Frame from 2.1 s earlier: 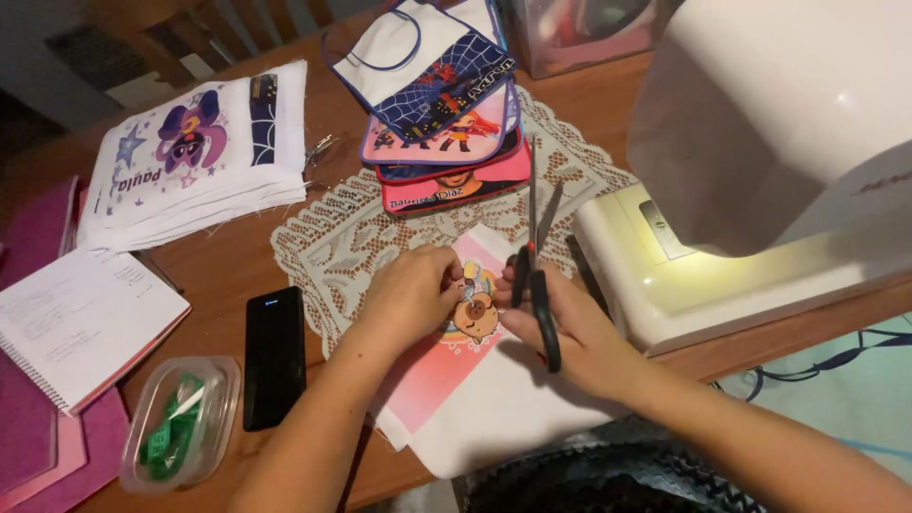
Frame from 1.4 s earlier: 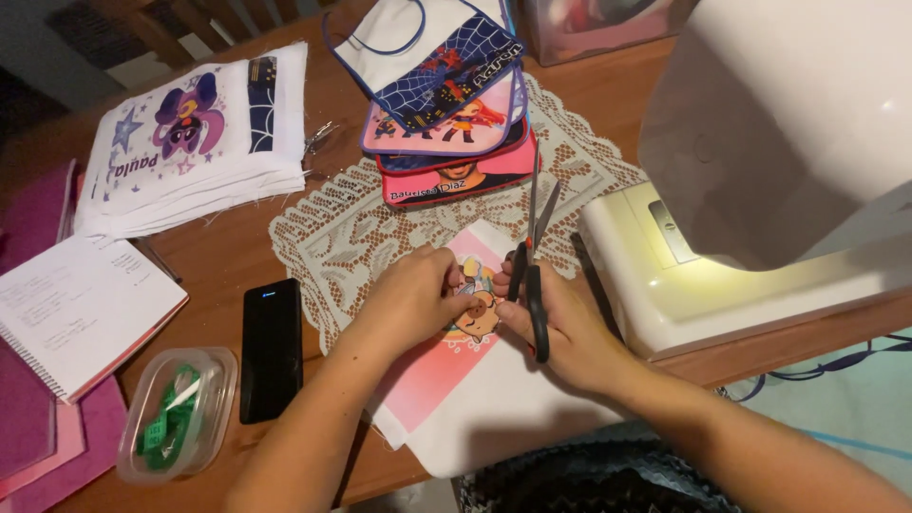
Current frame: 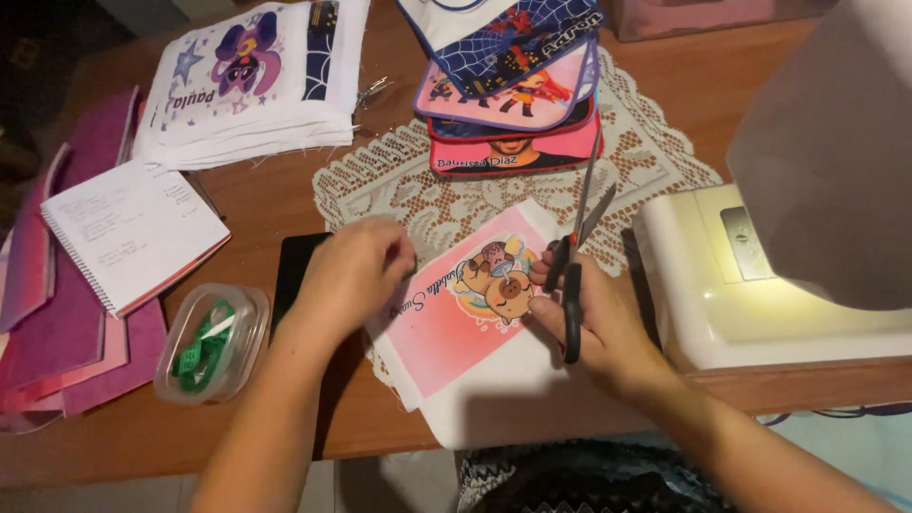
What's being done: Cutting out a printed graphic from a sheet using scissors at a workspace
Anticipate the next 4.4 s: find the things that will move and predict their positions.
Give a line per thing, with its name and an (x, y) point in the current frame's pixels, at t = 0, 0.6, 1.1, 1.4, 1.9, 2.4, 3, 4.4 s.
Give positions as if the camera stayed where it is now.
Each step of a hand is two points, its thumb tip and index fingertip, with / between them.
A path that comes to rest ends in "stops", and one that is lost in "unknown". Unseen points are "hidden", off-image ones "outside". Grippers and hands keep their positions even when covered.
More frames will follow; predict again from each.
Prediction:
black and red scissors: (573, 248) (575, 244) (574, 243) (571, 243) (558, 252) (551, 259) (552, 251) (530, 238)
white fabric sheet with pink cartoon print: (506, 342) (512, 345) (508, 346) (502, 347) (502, 344) (499, 343) (501, 336) (492, 318)
hot pink bib with red trim: (516, 151) (516, 151) (516, 151) (516, 151) (516, 151) (516, 151) (506, 128) (502, 145)
left hand: (405, 262)/(401, 264) (400, 330)/(394, 335) (384, 341)/(382, 347) (367, 250)/(357, 264) (361, 141)/(358, 164) (446, 165)/(396, 138) (435, 88)/(387, 73) (332, 291)/(285, 252)
right hand: (535, 307)/(546, 259) (535, 305)/(545, 259) (534, 303)/(545, 259) (532, 303)/(543, 259) (530, 305)/(542, 260) (524, 309)/(537, 260) (526, 303)/(542, 250) (558, 274)/(570, 259)

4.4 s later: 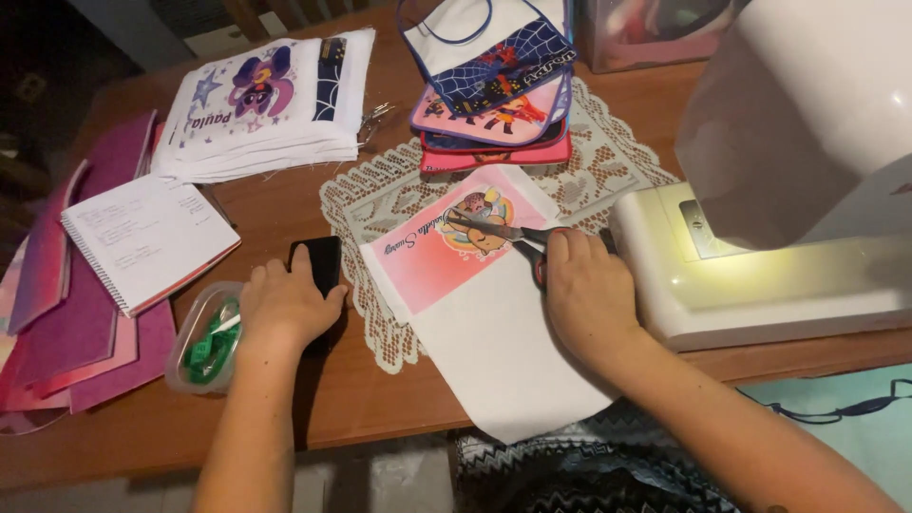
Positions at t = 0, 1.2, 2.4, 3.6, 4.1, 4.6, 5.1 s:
black smartphone: (314, 285) (319, 281) (326, 281) (414, 192) (412, 195) (413, 193) (426, 193)
left hand: (342, 286)/(299, 251) (356, 270)/(286, 264) (361, 280)/(302, 273) (452, 295)/(383, 179) (450, 295)/(381, 183) (450, 288)/(381, 176) (454, 296)/(391, 178)
right hand: (551, 266)/(561, 252) (387, 284)/(380, 285) (403, 264)/(389, 280) (452, 212)/(445, 177) (422, 230)/(438, 176) (406, 238)/(437, 180) (453, 194)/(441, 183)

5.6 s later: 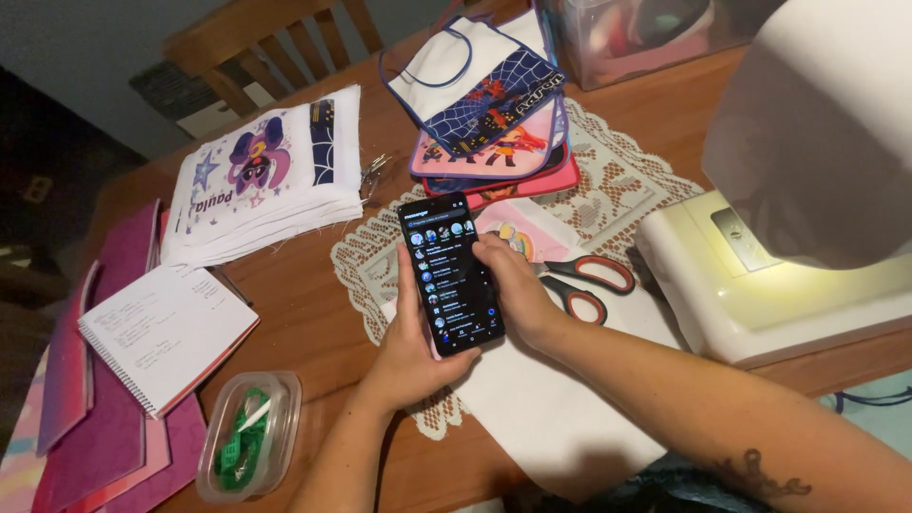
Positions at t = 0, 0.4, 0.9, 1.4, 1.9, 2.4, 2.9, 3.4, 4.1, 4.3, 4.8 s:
black smartphone: (452, 274) (454, 275) (457, 276) (459, 277) (451, 273) (436, 264) stops
left hand: (477, 361)/(399, 251) (479, 364)/(401, 252) (482, 362)/(405, 252) (481, 361)/(408, 253) (485, 355)/(400, 244) (464, 343)/(378, 242) (469, 345)/(380, 242) stops
right hand: (476, 242)/(449, 247) (473, 236)/(441, 252) (458, 247)/(447, 258) (460, 248)/(449, 258) (477, 239)/(447, 249) (467, 249)/(435, 237) stops

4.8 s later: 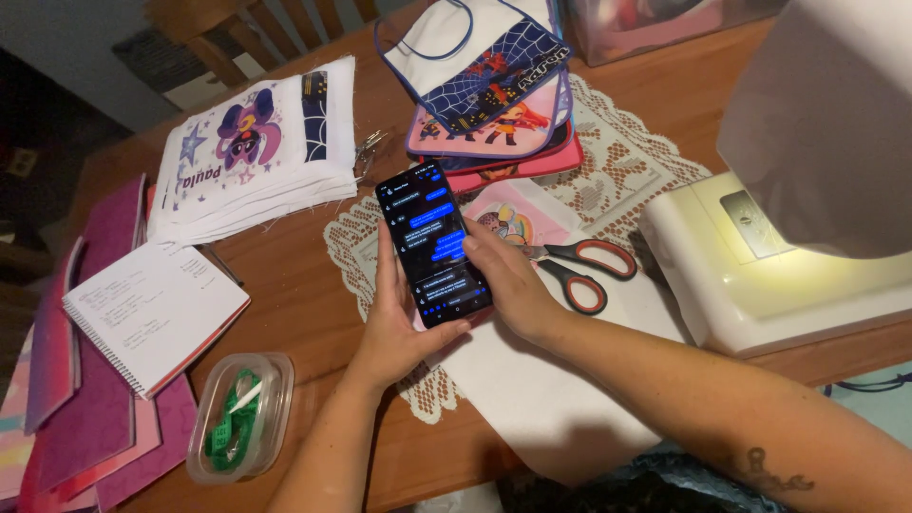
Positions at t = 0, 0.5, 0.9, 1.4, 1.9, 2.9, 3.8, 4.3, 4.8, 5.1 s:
right hand: (466, 236)/(438, 217) (464, 235)/(437, 217) (461, 234)/(434, 216) (463, 236)/(437, 219) (464, 237)/(435, 219) (463, 236)/(434, 217) (451, 254)/(435, 217) (458, 288)/(439, 213) (455, 286)/(442, 216) (451, 258)/(438, 214)

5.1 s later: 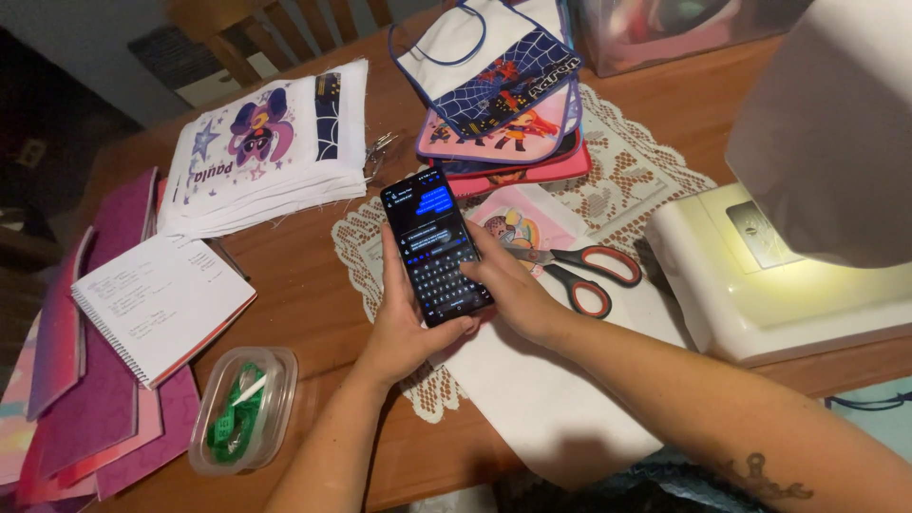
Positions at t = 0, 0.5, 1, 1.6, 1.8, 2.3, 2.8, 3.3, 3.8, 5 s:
left hand: (476, 333)/(384, 229) (413, 310)/(405, 226) (421, 306)/(428, 240) (432, 312)/(431, 246) (441, 300)/(428, 248) (428, 313)/(433, 246) stops
right hand: (462, 258)/(449, 216) (465, 281)/(438, 255) (460, 286)/(440, 265) (464, 271)/(439, 252) (458, 280)/(439, 252) (462, 275)/(440, 257) (456, 304)/(437, 259) (463, 289)/(434, 262) (468, 281)/(438, 265) (471, 286)/(439, 263)

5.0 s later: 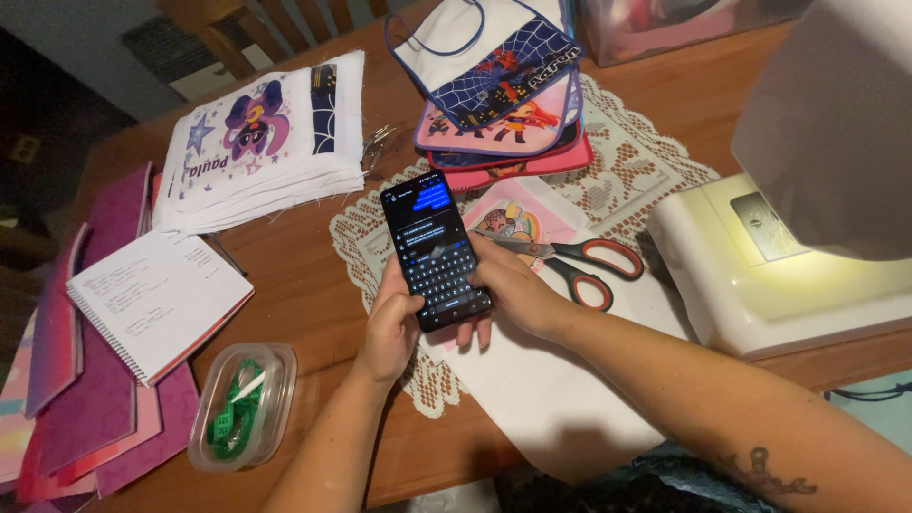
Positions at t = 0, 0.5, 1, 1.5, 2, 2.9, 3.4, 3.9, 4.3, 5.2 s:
left hand: (422, 305)/(429, 237) (427, 308)/(434, 237) (423, 282)/(426, 248) (430, 305)/(435, 249) (426, 321)/(438, 239) (426, 289)/(429, 243) (431, 294)/(439, 249) (445, 303)/(449, 250) (419, 292)/(432, 244) (426, 301)/(434, 243)
right hand: (469, 282)/(437, 258) (463, 278)/(434, 260) (451, 296)/(436, 258) (446, 288)/(438, 260) (456, 276)/(435, 258) (460, 274)/(436, 259) (461, 259)/(442, 264) (440, 274)/(445, 257) (462, 296)/(436, 263) (462, 256)/(450, 273)

